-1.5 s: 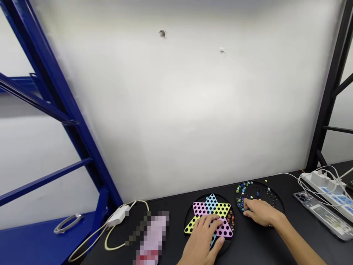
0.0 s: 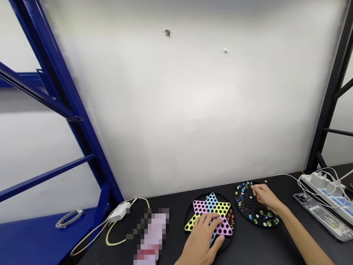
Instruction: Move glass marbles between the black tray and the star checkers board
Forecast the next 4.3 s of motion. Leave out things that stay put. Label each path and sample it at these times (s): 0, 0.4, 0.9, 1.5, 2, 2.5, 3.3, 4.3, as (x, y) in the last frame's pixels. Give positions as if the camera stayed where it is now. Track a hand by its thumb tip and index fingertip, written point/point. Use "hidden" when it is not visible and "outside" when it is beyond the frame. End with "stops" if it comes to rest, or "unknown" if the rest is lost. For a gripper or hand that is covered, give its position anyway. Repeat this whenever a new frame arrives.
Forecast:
handful of light blue marbles: (264, 193) (262, 192) (261, 192) (270, 196) (276, 199) (246, 194) (214, 198) (221, 207)
left hand: (224, 237)/(225, 222) (222, 233)/(225, 222) (223, 235)/(225, 222) (222, 231)/(223, 223) (222, 232)/(225, 223) (223, 235)/(224, 223) (223, 247)/(225, 227) (223, 243)/(222, 227)
right hand: (251, 185)/(255, 195) (253, 217)/(252, 217) (254, 180)/(252, 189) (242, 187)/(242, 190) (267, 185)/(269, 193) (244, 181)/(242, 187) (220, 199)/(217, 197) (235, 187)/(230, 188)

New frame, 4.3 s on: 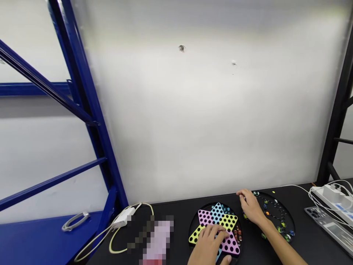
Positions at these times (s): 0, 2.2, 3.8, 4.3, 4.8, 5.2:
star-shaped checkers board: (216, 232) (215, 237) stops
handful of white marbles: hidden hidden (268, 198) (264, 196) (259, 193) (255, 195)
left hand: (231, 258)/(229, 240) (227, 252)/(224, 255) (227, 252)/(224, 255) unknown
right hand: (242, 196)/(237, 197) (248, 200)/(244, 201) (264, 191)/(265, 196) (253, 193)/(253, 194) (256, 183)/(252, 187) (238, 197)/(240, 202)

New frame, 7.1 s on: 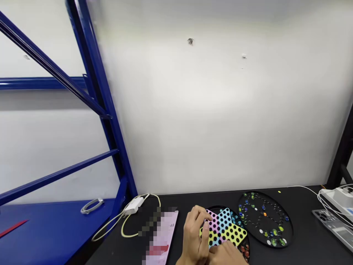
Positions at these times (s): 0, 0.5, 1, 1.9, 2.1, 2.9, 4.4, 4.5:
left hand: (205, 221)/(211, 224) (205, 222)/(212, 224) (208, 223)/(214, 226) (214, 225)/(218, 229) (214, 225)/(218, 229) (215, 225)/(220, 230) (216, 227)/(220, 235) (216, 227)/(220, 235)

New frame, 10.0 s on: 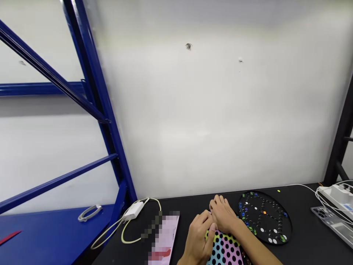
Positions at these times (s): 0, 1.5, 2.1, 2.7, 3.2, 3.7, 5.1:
star-shaped checkers board: (217, 237) (227, 243) (227, 242) (227, 244) stops
handful of dark blue marbles: hidden hidden hidden hidden (257, 210) (255, 202) hidden
right hand: (215, 210)/(212, 210) (274, 216)/(269, 211) (250, 223)/(251, 223) (258, 225)/(260, 226) (254, 205)/(255, 210) (249, 191)/(250, 199) (239, 207)/(239, 203)

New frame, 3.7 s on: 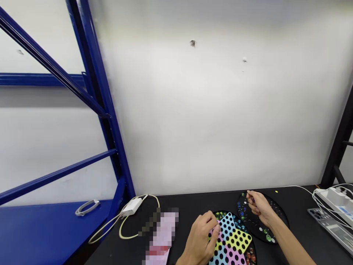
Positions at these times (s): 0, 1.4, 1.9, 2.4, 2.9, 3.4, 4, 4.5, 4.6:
star-shaped checkers board: (226, 243) (226, 244) (226, 243) (222, 240) (218, 229) (217, 229) (218, 230) (217, 232) (217, 233)
handful of dark blue marbles: (253, 202) hidden (253, 200) (248, 206) hidden hidden hidden hidden (250, 211)
left hand: (217, 223)/(216, 236) (216, 220)/(216, 233) (218, 223)/(218, 227) (222, 235)/(216, 215) (210, 220)/(205, 212) (209, 218)/(206, 212) (208, 214)/(206, 210) (207, 213)/(206, 209) (205, 211)/(205, 208)
right hand: (247, 191)/(248, 199) (237, 206)/(237, 203) (249, 187)/(249, 196) (242, 190)/(242, 199) (263, 188)/(262, 194) (250, 191)/(252, 195) (244, 206)/(248, 213) (248, 203)/(251, 215) (245, 200)/(249, 214)

